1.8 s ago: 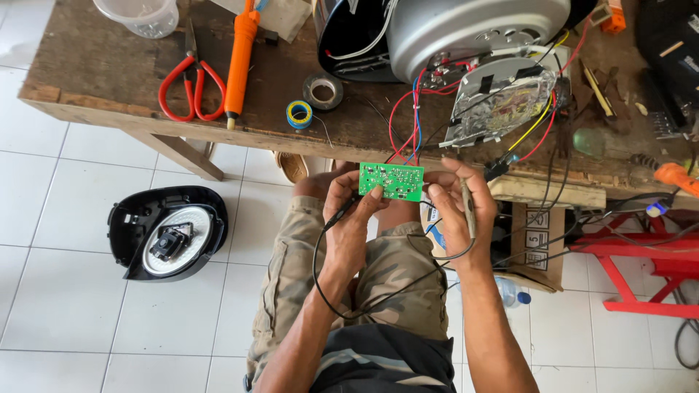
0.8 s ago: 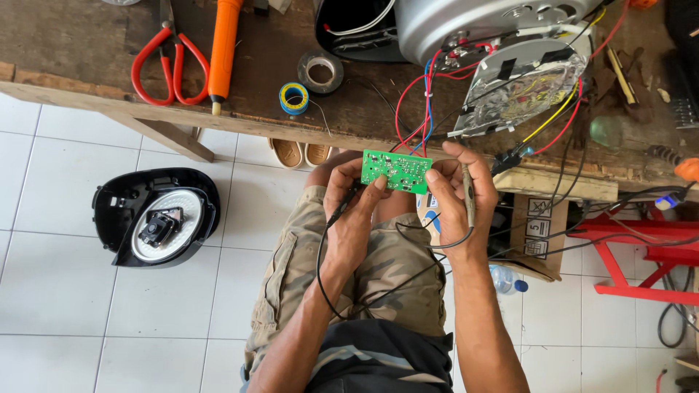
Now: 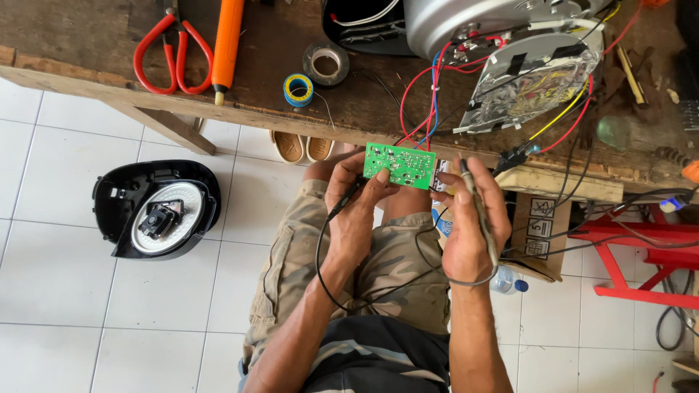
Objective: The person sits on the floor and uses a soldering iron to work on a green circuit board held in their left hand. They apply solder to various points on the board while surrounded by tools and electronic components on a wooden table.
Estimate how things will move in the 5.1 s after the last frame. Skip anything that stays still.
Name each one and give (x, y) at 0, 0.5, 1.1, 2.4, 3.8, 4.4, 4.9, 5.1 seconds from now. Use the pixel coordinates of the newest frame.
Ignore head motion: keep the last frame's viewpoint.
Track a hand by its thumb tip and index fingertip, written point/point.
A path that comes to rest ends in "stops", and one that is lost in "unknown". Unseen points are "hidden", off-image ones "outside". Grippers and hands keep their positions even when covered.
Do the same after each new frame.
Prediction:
grey pen-shaped probe: (481, 216) (457, 231) (451, 230) stops
right hand: (462, 194)/(471, 162) (432, 206)/(438, 186) (430, 207)/(435, 187) (434, 208)/(439, 190) (433, 202)/(438, 182) (428, 207)/(433, 187) (427, 209)/(434, 187) (431, 207)/(439, 186)

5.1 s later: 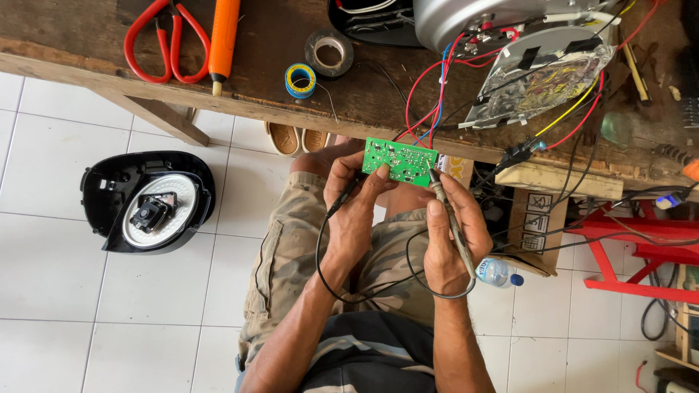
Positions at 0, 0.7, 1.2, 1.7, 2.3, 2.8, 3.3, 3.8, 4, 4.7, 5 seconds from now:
right hand: (438, 204)/(446, 182) (436, 206)/(445, 186) (430, 207)/(443, 190) (434, 203)/(444, 191) (431, 208)/(440, 194) (430, 206)/(438, 193) (424, 201)/(434, 188) (423, 201)/(430, 187) stops

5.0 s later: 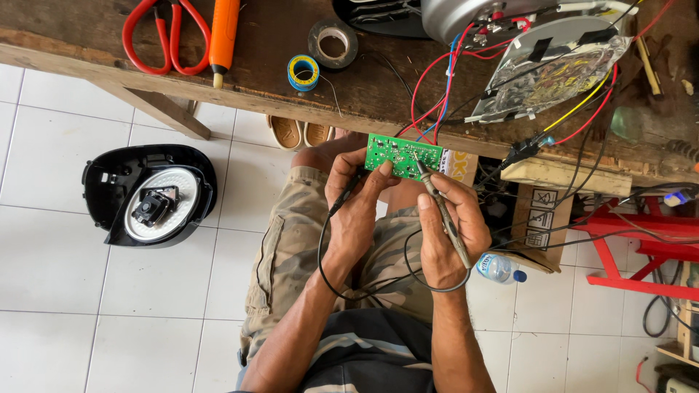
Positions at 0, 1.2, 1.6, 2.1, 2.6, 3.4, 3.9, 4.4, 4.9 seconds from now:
grey pen-shaped probe: (447, 217) (440, 216) (440, 215) (438, 213) (439, 213) (444, 215) (444, 216) (441, 216) (472, 233)
right hand: (424, 195)/(433, 181) (417, 199)/(427, 181) (419, 200)/(429, 182) (420, 198)/(426, 180) (419, 199)/(427, 177) (425, 200)/(431, 179) (425, 202)/(432, 181) (421, 202)/(429, 180) (460, 205)/(469, 181)

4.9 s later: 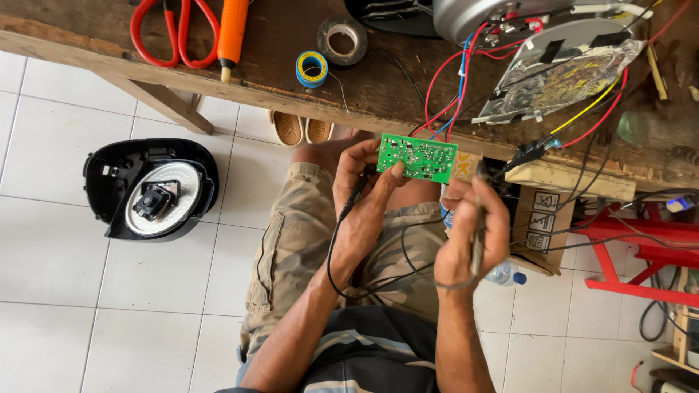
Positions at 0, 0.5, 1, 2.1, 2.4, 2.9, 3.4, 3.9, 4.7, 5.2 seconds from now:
grey pen-shaped probe: (478, 235) (476, 198) (475, 202) (474, 206) stops
left hand: (400, 164)/(382, 143) (401, 167)/(385, 139) (404, 166)/(390, 138) (399, 152)/(392, 144) (399, 154)/(390, 143) (413, 158)/(390, 142) (400, 159)/(390, 144) (397, 161)/(391, 145) stops
right hand: (467, 206)/(477, 182) (450, 166)/(466, 150) (448, 170)/(463, 154) (445, 174)/(461, 159) stops

